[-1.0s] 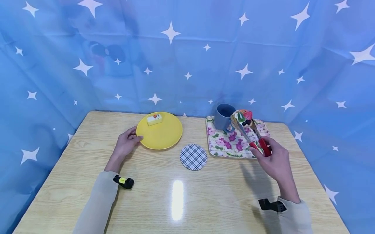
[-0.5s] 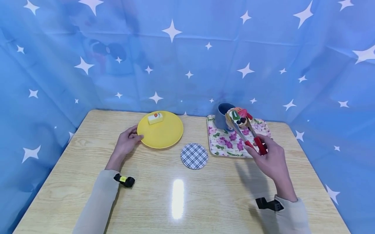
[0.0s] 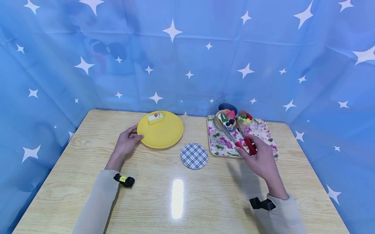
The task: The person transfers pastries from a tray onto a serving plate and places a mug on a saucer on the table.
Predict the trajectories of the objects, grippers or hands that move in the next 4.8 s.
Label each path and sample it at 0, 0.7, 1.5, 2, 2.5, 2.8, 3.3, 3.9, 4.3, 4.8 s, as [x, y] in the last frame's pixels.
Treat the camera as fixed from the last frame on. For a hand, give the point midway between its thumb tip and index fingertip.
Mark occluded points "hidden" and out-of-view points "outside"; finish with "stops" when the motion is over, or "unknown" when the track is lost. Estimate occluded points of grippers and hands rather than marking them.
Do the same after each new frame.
metal tongs with red handles: [238, 136] [227, 136] [215, 134] [208, 133] [202, 132] [197, 131] [192, 130] [186, 130] [183, 130] [181, 130]
cream tart with dark berries and pink fruit: [226, 119] [215, 119] [203, 119] [197, 118] [190, 118] [185, 118] [181, 118] [174, 120] [172, 121] [170, 121]
right hand: [245, 142] [235, 141] [223, 140] [216, 138] [209, 136] [204, 137] [200, 135] [192, 134] [190, 134] [189, 134]

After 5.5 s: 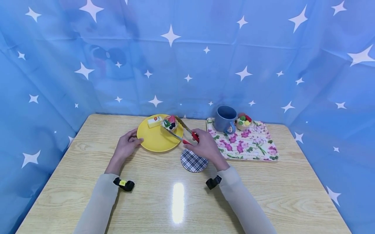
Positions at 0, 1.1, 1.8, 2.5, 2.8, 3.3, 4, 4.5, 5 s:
metal tongs with red handles: [184, 133] [191, 133] [200, 132] [213, 127] [219, 125] [225, 125] [237, 123] [243, 123] [251, 123]
right hand: [192, 138] [200, 140] [208, 137] [221, 132] [226, 130] [232, 129] [243, 128] [250, 128] [257, 127]

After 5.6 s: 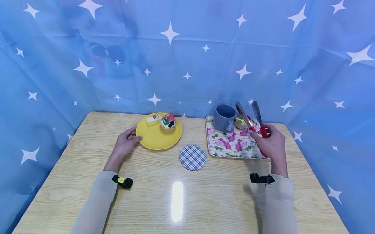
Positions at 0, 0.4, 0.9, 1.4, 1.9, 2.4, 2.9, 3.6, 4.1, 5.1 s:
metal tongs with red handles: [255, 124] [256, 125] [253, 130] [253, 131] [252, 131] [251, 133] [250, 134] [250, 133] [253, 131] [255, 127]
tart with red, green and yellow fruit: [241, 121] [241, 121] [241, 121] [241, 121] [241, 121] [241, 121] [244, 120] [244, 121] [247, 118] [249, 113]
right hand: [261, 128] [262, 130] [261, 133] [260, 135] [260, 135] [258, 137] [257, 138] [257, 137] [260, 135] [263, 131]

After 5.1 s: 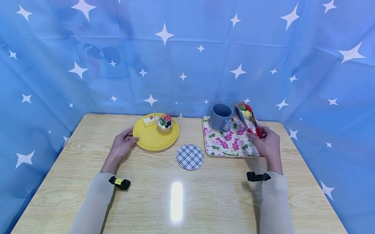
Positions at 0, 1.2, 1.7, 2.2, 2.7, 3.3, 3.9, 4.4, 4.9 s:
metal tongs with red handles: [251, 125] [247, 120] [241, 121] [236, 121] [228, 122] [223, 123] [216, 126] [211, 128] [206, 129]
tart with red, green and yellow fruit: [244, 112] [238, 105] [232, 105] [226, 105] [218, 108] [212, 108] [204, 111] [199, 113] [194, 115]
right hand: [259, 129] [254, 125] [248, 125] [243, 125] [236, 127] [230, 128] [222, 131] [218, 133] [214, 134]

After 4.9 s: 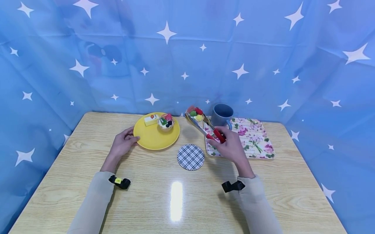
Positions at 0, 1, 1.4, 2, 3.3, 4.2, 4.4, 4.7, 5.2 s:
metal tongs with red handles: [207, 129] [194, 135] [190, 135] [185, 137] [167, 138] [163, 139] stops
tart with red, green and yellow fruit: [195, 115] [181, 122] [177, 123] [171, 124] [154, 127] [151, 129] stops
right hand: [215, 134] [202, 141] [198, 142] [194, 142] [177, 144] [171, 144] stops

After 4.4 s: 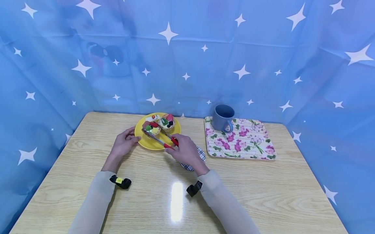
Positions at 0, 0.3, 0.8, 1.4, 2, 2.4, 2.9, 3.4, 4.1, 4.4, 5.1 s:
metal tongs with red handles: [163, 139] [162, 139] [162, 140] [164, 138] [166, 138] [169, 138] [175, 137] [183, 135] [191, 133] [196, 132] [203, 131]
right hand: [172, 144] [171, 144] [172, 144] [174, 145] [176, 145] [179, 143] [184, 142] [192, 140] [201, 140] [204, 139] [211, 137]

